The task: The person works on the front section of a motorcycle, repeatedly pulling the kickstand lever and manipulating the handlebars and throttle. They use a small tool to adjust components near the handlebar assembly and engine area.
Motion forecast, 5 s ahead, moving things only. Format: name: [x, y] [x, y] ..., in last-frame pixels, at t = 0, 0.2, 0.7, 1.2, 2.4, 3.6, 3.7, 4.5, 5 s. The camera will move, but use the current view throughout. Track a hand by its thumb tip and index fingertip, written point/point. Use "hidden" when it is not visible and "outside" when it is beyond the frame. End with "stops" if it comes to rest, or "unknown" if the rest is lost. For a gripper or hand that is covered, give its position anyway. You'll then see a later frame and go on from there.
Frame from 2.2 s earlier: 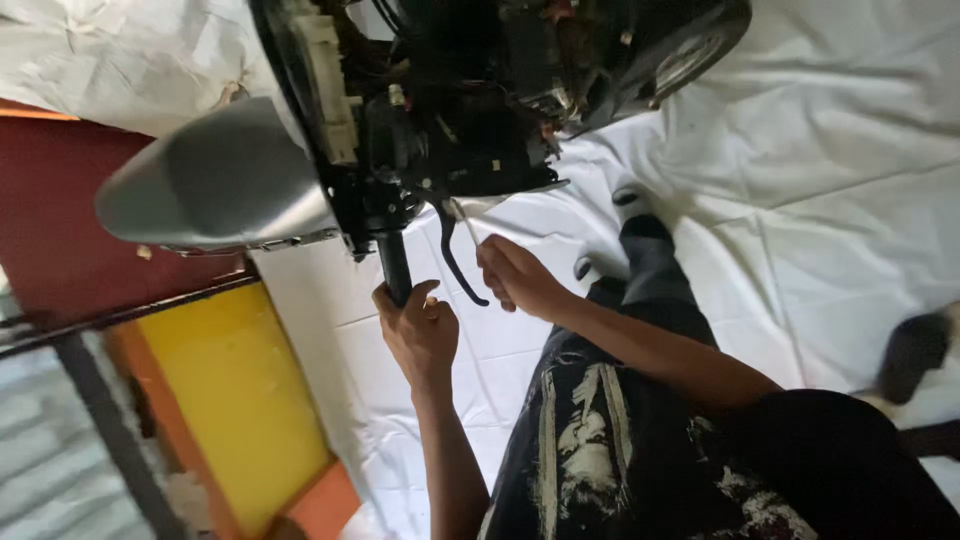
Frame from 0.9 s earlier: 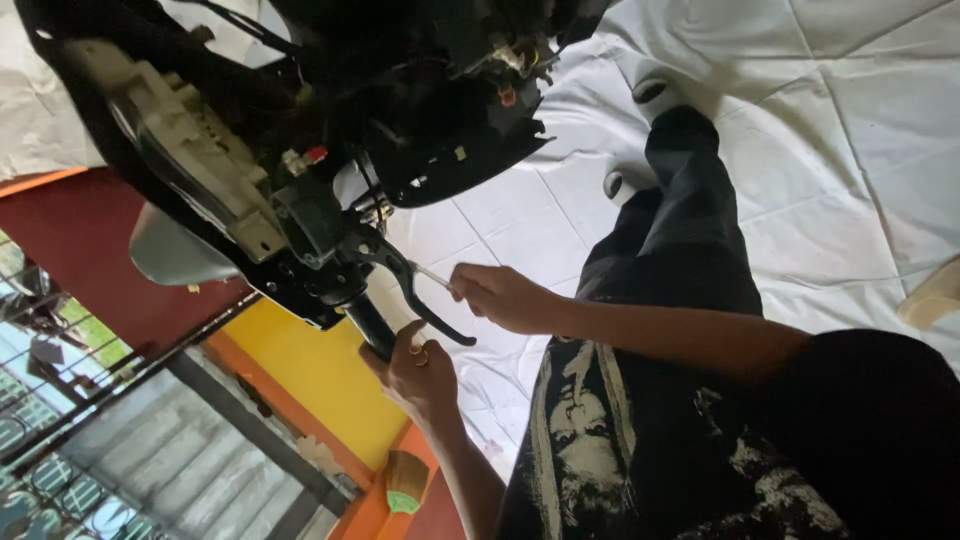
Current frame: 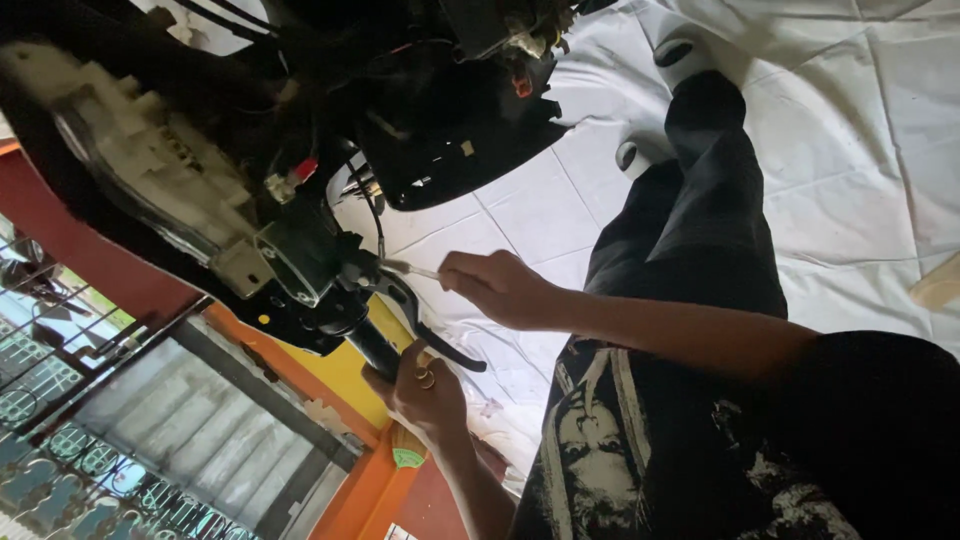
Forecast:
small white toothbrush: [423, 273] [432, 285] [421, 294] [422, 287] [429, 309] [404, 325] [410, 324] [406, 284] [417, 318]
black motorcycle handlebar assembly with speedometer: [142, 158] [131, 171] [128, 185] [139, 187] [145, 207] [117, 188] [103, 181] [198, 203] [180, 224]
left hand: [427, 366]/[423, 342] [431, 380]/[425, 348] [428, 382]/[420, 352] [434, 387]/[423, 358] [430, 393]/[422, 365] [409, 378]/[405, 366] [412, 385]/[402, 351] [423, 369]/[415, 357] [419, 361]/[415, 356]
right hand: [449, 277]/[444, 291] [461, 289]/[458, 301] [452, 292]/[446, 303] [451, 287]/[449, 299] [458, 309]/[457, 321] [437, 322]/[440, 331] [445, 327]/[440, 327] [422, 294]/[428, 271] [427, 323]/[441, 303]

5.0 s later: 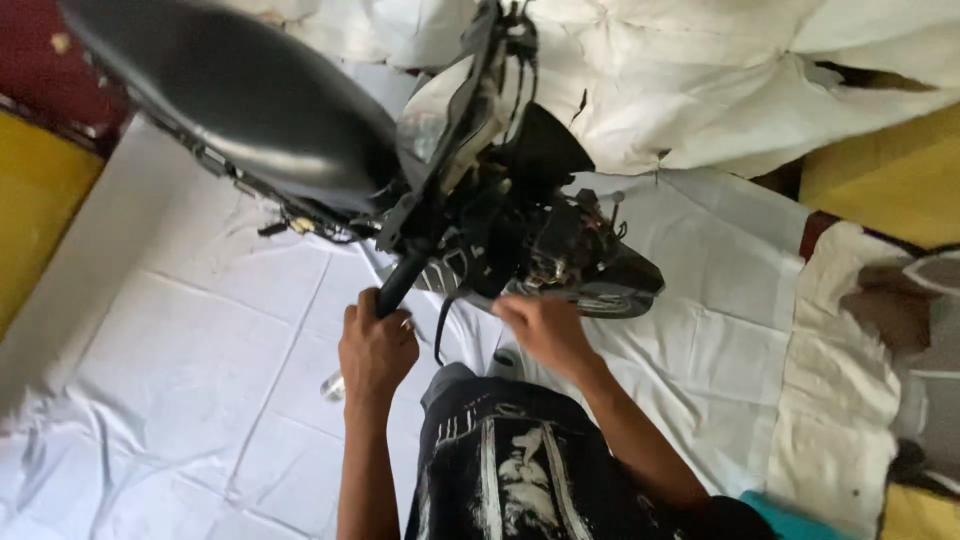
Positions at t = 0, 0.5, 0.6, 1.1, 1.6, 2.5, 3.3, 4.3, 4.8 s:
small white toothbrush: [483, 303] [472, 286] [466, 294] [461, 294] [475, 271] [479, 278] [456, 323] [475, 268] [460, 293]
black motorcycle handlebar assembly with speedometer: [465, 120] [457, 124] [460, 118] [448, 110] [448, 116] [442, 120] [439, 121] [443, 119] [445, 117]
left hand: [406, 326]/[409, 320] [409, 329]/[408, 316] [411, 330]/[409, 314] [412, 322]/[410, 309] [405, 318]/[408, 305] stops
right hand: [502, 312]/[501, 312] [489, 311]/[481, 298] [483, 314]/[474, 302] [480, 317]/[469, 309] [499, 294]/[477, 277] [503, 306]/[477, 283] [483, 342]/[477, 341] [498, 295]/[476, 276] [487, 312]/[464, 299]

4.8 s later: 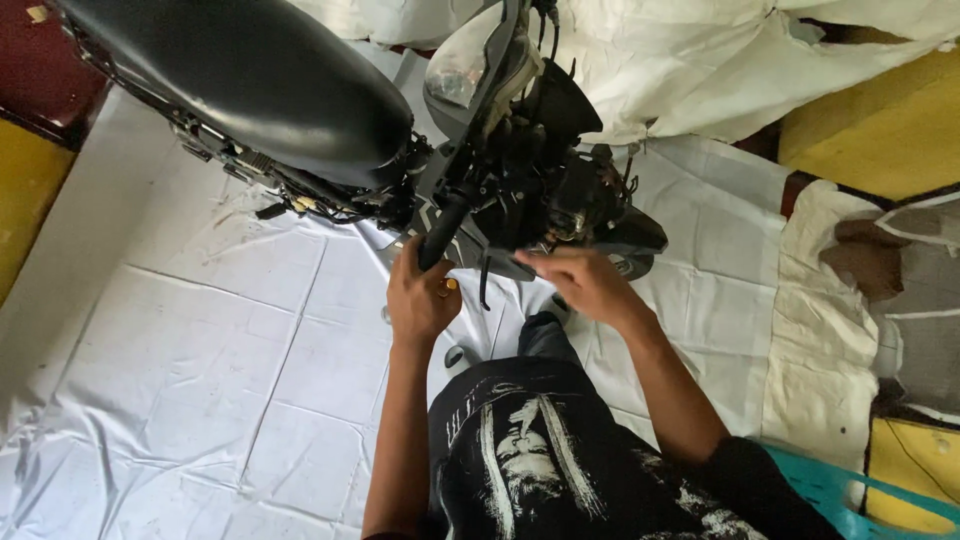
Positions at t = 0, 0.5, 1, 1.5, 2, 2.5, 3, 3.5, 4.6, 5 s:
small white toothbrush: [514, 256] [519, 253] [530, 233] [540, 221] [528, 237] [510, 259] [523, 239] [517, 240] [511, 267] [520, 246]
right hand: [542, 274]/[518, 262] [548, 273]/[521, 253] [555, 260]/[529, 232] [564, 247]/[542, 219] [551, 264]/[533, 249] [541, 277]/[510, 258] [546, 268]/[521, 237] [541, 265]/[521, 247] [529, 277]/[515, 269] [541, 258]/[527, 250]

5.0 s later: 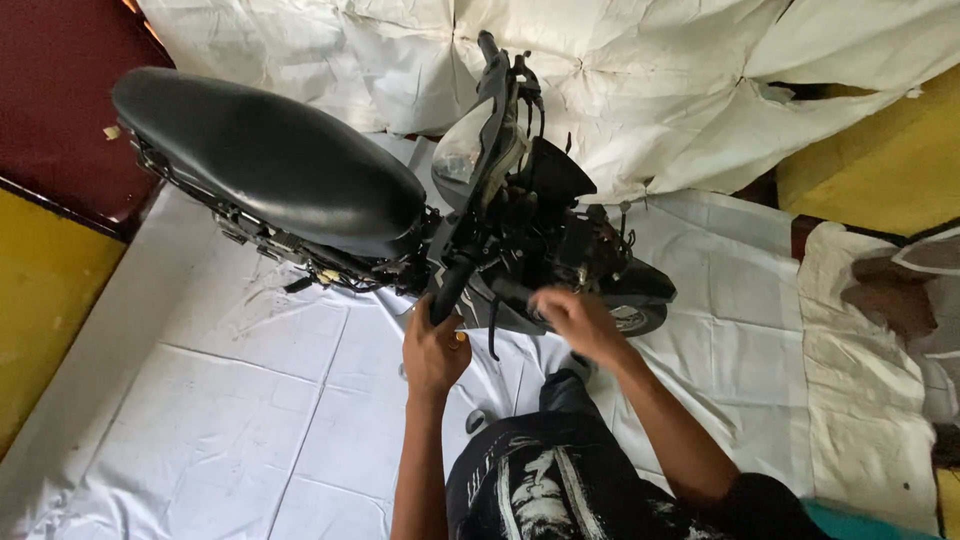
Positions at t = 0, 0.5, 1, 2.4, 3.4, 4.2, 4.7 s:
small white toothbrush: [525, 297] [521, 301] [523, 295] [562, 295] [537, 321] [512, 326] [521, 297]
black motorcycle handlebar assembly with speedometer: [492, 156] [489, 153] [488, 156] [515, 178] [476, 169] stops
left hand: [453, 339]/[461, 325] [452, 338]/[461, 324] [452, 339]/[461, 327] [481, 353]/[489, 346] [437, 400]/[437, 391] [419, 381]/[447, 393] [427, 399]/[453, 407]
right hand: [545, 307]/[533, 300] [542, 311]/[530, 306] [541, 304]/[531, 299] [581, 295]/[572, 292] [555, 329]/[546, 333] [526, 330]/[520, 331] [538, 304]/[533, 306]

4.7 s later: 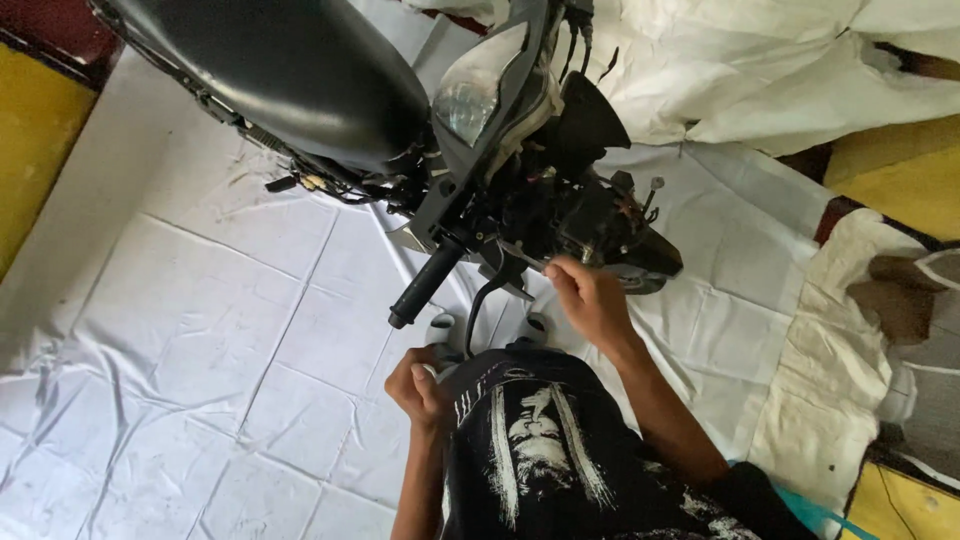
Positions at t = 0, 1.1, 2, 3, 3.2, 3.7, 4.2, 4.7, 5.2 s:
small white toothbrush: [533, 262] [531, 296] [530, 304] [521, 329] [524, 326] [524, 319] [524, 276] [506, 335] [542, 297]
black motorcycle handlebar assembly with speedometer: [504, 99] [504, 99] [504, 99] [504, 99] [504, 99] [504, 99] [504, 99] [514, 99] [531, 101]
left hand: [416, 364]/[442, 368] [414, 361]/[437, 367] [418, 361]/[426, 355] [414, 371]/[431, 353] [404, 363]/[424, 357] [418, 366]/[426, 363] [414, 355]/[424, 342] [423, 343]/[443, 315] [448, 342]/[463, 327]
right hand: [551, 276]/[544, 274] [552, 292]/[541, 287] [540, 308]/[533, 304] [534, 327]/[521, 319] [532, 335]/[521, 327] [533, 323]/[522, 317] [549, 299]/[537, 292] [528, 339]/[525, 341] [556, 299]/[553, 307]

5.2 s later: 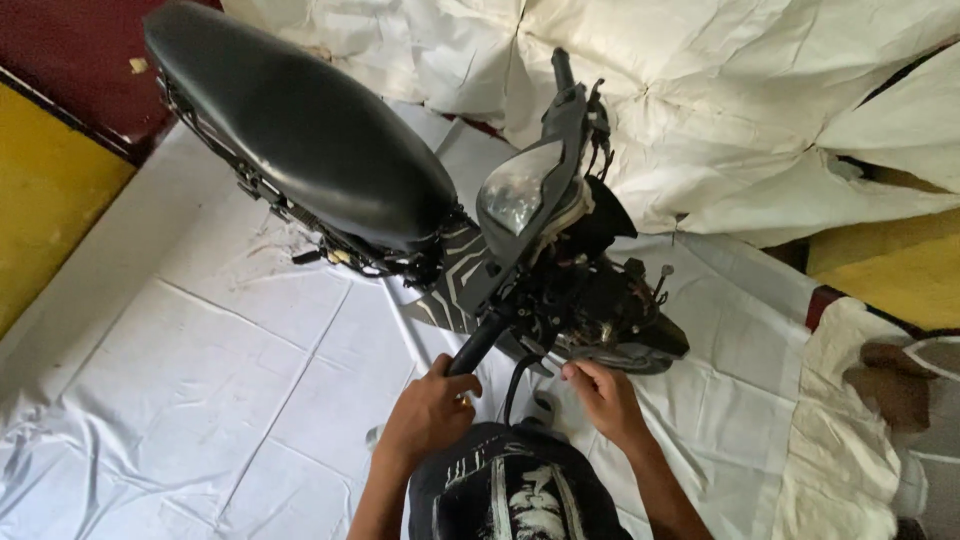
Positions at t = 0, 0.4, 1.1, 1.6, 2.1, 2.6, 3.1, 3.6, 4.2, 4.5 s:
small white toothbrush: [554, 369] [545, 392] [535, 414] [522, 435] [552, 356] [543, 351] [534, 344] [518, 348] [502, 392] [501, 423]
right hand: [567, 372]/[563, 379] [561, 394]/[552, 406] [556, 414]/[549, 414] [542, 442]/[541, 442] [570, 375]/[568, 373] [568, 352]/[577, 356] [561, 342]/[568, 356] [544, 349]/[552, 366] [537, 393]/[539, 408] [536, 414]/[532, 427]

